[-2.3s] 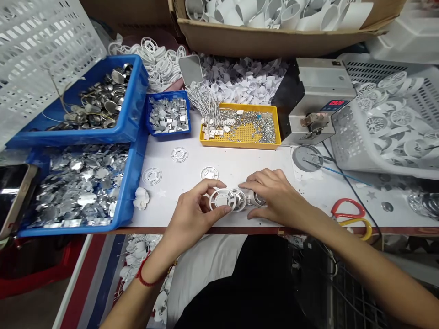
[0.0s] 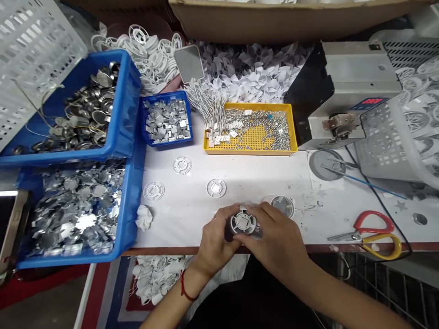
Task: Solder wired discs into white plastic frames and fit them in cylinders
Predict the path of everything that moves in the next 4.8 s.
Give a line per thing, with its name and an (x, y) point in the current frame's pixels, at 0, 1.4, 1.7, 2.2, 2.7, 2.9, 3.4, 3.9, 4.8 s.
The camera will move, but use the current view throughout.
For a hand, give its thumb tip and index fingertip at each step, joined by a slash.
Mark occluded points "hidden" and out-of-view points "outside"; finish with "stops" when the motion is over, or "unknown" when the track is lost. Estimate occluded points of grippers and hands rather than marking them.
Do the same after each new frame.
white spoked plastic frame: (243, 222) (208, 213) stops
white plastic cylinder: (237, 229) (209, 211) stops
white spoked plastic frame: (216, 188) (197, 188) (193, 177) hidden hidden hidden (229, 138) (214, 151) (216, 163)
left hand: (239, 230)/(240, 209) (199, 188)/(198, 182) (196, 174)/(197, 163) (211, 116)/(215, 118) (207, 120)/(211, 111) (210, 122)/(213, 108) (228, 141)/(231, 121) (222, 153)/(210, 134) (219, 171)/(214, 148)
right hand: (244, 224)/(244, 209) (228, 134)/(231, 136) (219, 122)/(223, 129) (223, 124)/(225, 129) (229, 128)/(236, 133) (231, 133)/(235, 133) (269, 118)/(270, 127) (264, 158)/(266, 170) (245, 180)/(242, 165)

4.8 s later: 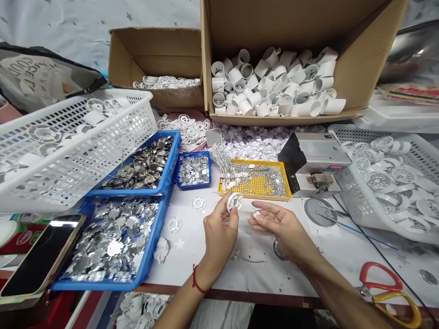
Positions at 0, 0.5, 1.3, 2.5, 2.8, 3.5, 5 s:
white spoked plastic frame: (235, 202) (247, 223) (284, 232) (278, 241) (278, 244) (285, 237) (300, 252)
white plastic cylinder: (280, 248) (280, 248) (280, 248) (280, 248) (280, 248) (280, 248) (287, 254)
left hand: (236, 208)/(233, 191) (259, 221)/(255, 210) (294, 231)/(291, 218) (285, 243)/(277, 227) (283, 248)/(278, 229) (290, 243)/(285, 224) (305, 269)/(302, 233)
right hand: (255, 216)/(252, 205) (272, 221)/(267, 212) (313, 235)/(309, 238) (294, 238)/(293, 242) (291, 242)/(291, 246) (301, 244)/(302, 246) (330, 290)/(317, 256)

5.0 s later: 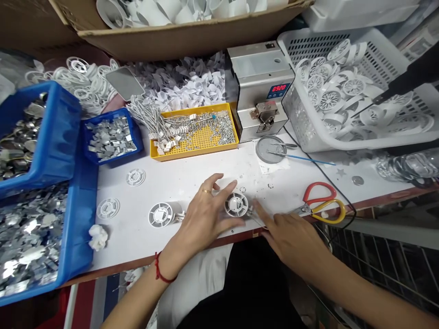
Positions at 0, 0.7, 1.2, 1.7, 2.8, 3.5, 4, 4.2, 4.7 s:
white spoked plastic frame: (160, 215) (160, 215) (160, 215) (160, 215) (160, 215) (160, 215) (160, 215) (160, 215) (182, 204)
white plastic cylinder: (169, 213) (169, 213) (169, 213) (169, 213) (169, 213) (169, 213) (169, 213) (169, 213) (186, 206)
white spoked plastic frame: (237, 205) (235, 202) (232, 200) (231, 179) stops
white plastic cylinder: (235, 207) (230, 208) (226, 207) (227, 185) (226, 185) (224, 184) (226, 186) (225, 185) (230, 180)
orange electric screwdriver: (415, 75) hidden hidden outside (312, 104) (373, 8) (300, 120) (301, 137) (348, 7)
left hand: (242, 219)/(238, 185) (230, 211)/(231, 191) (235, 207)/(227, 189) (235, 187)/(231, 172) (236, 183)/(229, 170) (236, 183)/(229, 171) (235, 184)/(231, 172) (232, 183)/(228, 170) (199, 201)/(169, 179)
right hand: (268, 227)/(256, 202) (231, 207)/(239, 189) (230, 206)/(234, 187) unknown

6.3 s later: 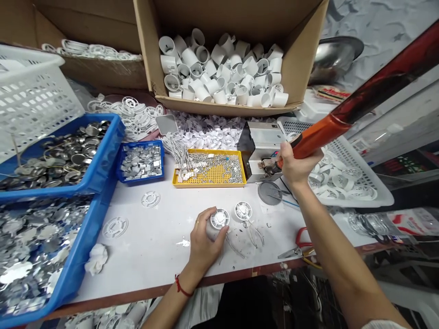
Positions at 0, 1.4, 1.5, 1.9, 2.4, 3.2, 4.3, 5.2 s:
white spoked plastic frame: (219, 218) (206, 230) (207, 231) (209, 227) (209, 224) (209, 224) (210, 225) (208, 233)
white plastic cylinder: (215, 228) (203, 236) (204, 236) (207, 232) (209, 228) (209, 228) (209, 230) (206, 238)
orange electric screwdriver: (322, 133) (396, 97) (399, 94) stops
thin blue brush: (289, 203) (289, 203) (289, 203) (292, 206) (301, 202) (286, 209) (287, 204) (250, 254)
left hand: (224, 225)/(217, 210) (212, 237)/(206, 222) (213, 236)/(206, 221) (213, 234)/(208, 220) (214, 233)/(213, 225) (214, 234)/(214, 225) (213, 236)/(216, 228) (219, 243)/(204, 220)
right hand: (284, 141)/(293, 151) (335, 151)/(364, 132) (307, 188)/(335, 168) (297, 210)/(295, 204) (302, 207)/(297, 205) (284, 209)/(280, 209) (292, 206)/(285, 208) (260, 262)/(247, 256)

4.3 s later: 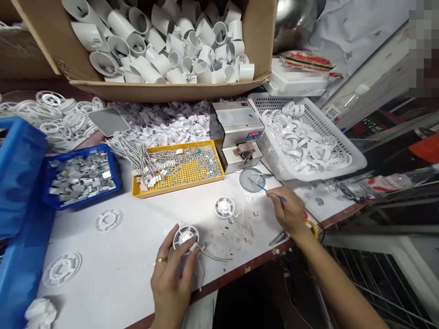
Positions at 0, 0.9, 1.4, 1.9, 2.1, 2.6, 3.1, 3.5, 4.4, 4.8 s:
white spoked plastic frame: (186, 239) (176, 256) (171, 261) (170, 265) (170, 265) (167, 266) (176, 256) (173, 256) stops
white plastic cylinder: (187, 244) (179, 259) (175, 265) (175, 268) (175, 268) (173, 269) (182, 257) (179, 257) (176, 262) (176, 263)
thin blue brush: (269, 193) (230, 269) (211, 282) (167, 270) (155, 262) (167, 273) (191, 222) (187, 223) (225, 277) (211, 278)
left hand: (193, 250)/(195, 240) (200, 257)/(177, 235) (200, 258)/(176, 238) (198, 258)/(178, 240) (197, 258)/(178, 241) (200, 258)/(172, 241) (186, 245)/(171, 226) (187, 244)/(176, 224) (196, 258)/(172, 233) (196, 259)/(173, 235)
right hand: (275, 194)/(268, 197) (245, 276)/(229, 274) (219, 284)/(204, 292) (167, 267)/(173, 278) (147, 257)/(167, 263) (181, 263)/(177, 274) (214, 226)/(206, 223) (208, 227)/(197, 227) (231, 278)/(219, 285) (215, 273)/(204, 288)

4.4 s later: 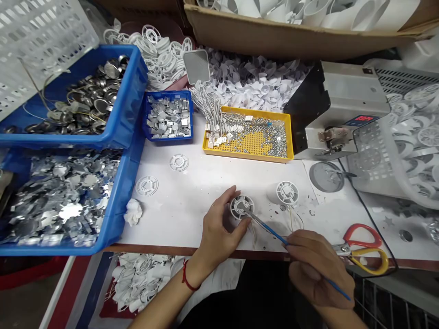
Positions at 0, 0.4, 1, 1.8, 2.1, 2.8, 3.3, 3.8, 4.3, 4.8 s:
white spoked plastic frame: (241, 207) (241, 208) (242, 207) (241, 204) (197, 179) stops
white plastic cylinder: (237, 213) (237, 214) (237, 213) (236, 210) (201, 181) stops
white spoked plastic frame: (287, 192) (287, 192) (287, 192) (287, 192) (287, 192) (282, 197) (283, 200) stops
white plastic cylinder: (283, 194) (283, 194) (283, 194) (283, 194) (283, 194) (276, 200) (276, 203) (275, 204) stops
thin blue brush: (294, 249) (294, 245) (300, 252) (366, 245) (380, 190) (385, 180) (423, 216) (353, 252) (351, 233) (327, 198)
left hand: (247, 218)/(234, 187) (247, 218)/(235, 189) (247, 218)/(238, 190) (237, 214)/(223, 186) (245, 198)/(229, 162) (279, 208)/(288, 192) (276, 213)/(293, 208) (279, 214)/(286, 211) (273, 214)/(283, 213) (274, 214)/(285, 213)
right hand: (300, 253)/(286, 253) (299, 243)/(282, 249) (311, 254)/(294, 259) (407, 266)/(366, 244) (401, 194)/(372, 194) (391, 181)/(367, 185) outside/(406, 223) (356, 255)/(343, 252) (347, 230)/(332, 234) (324, 191)/(325, 209)

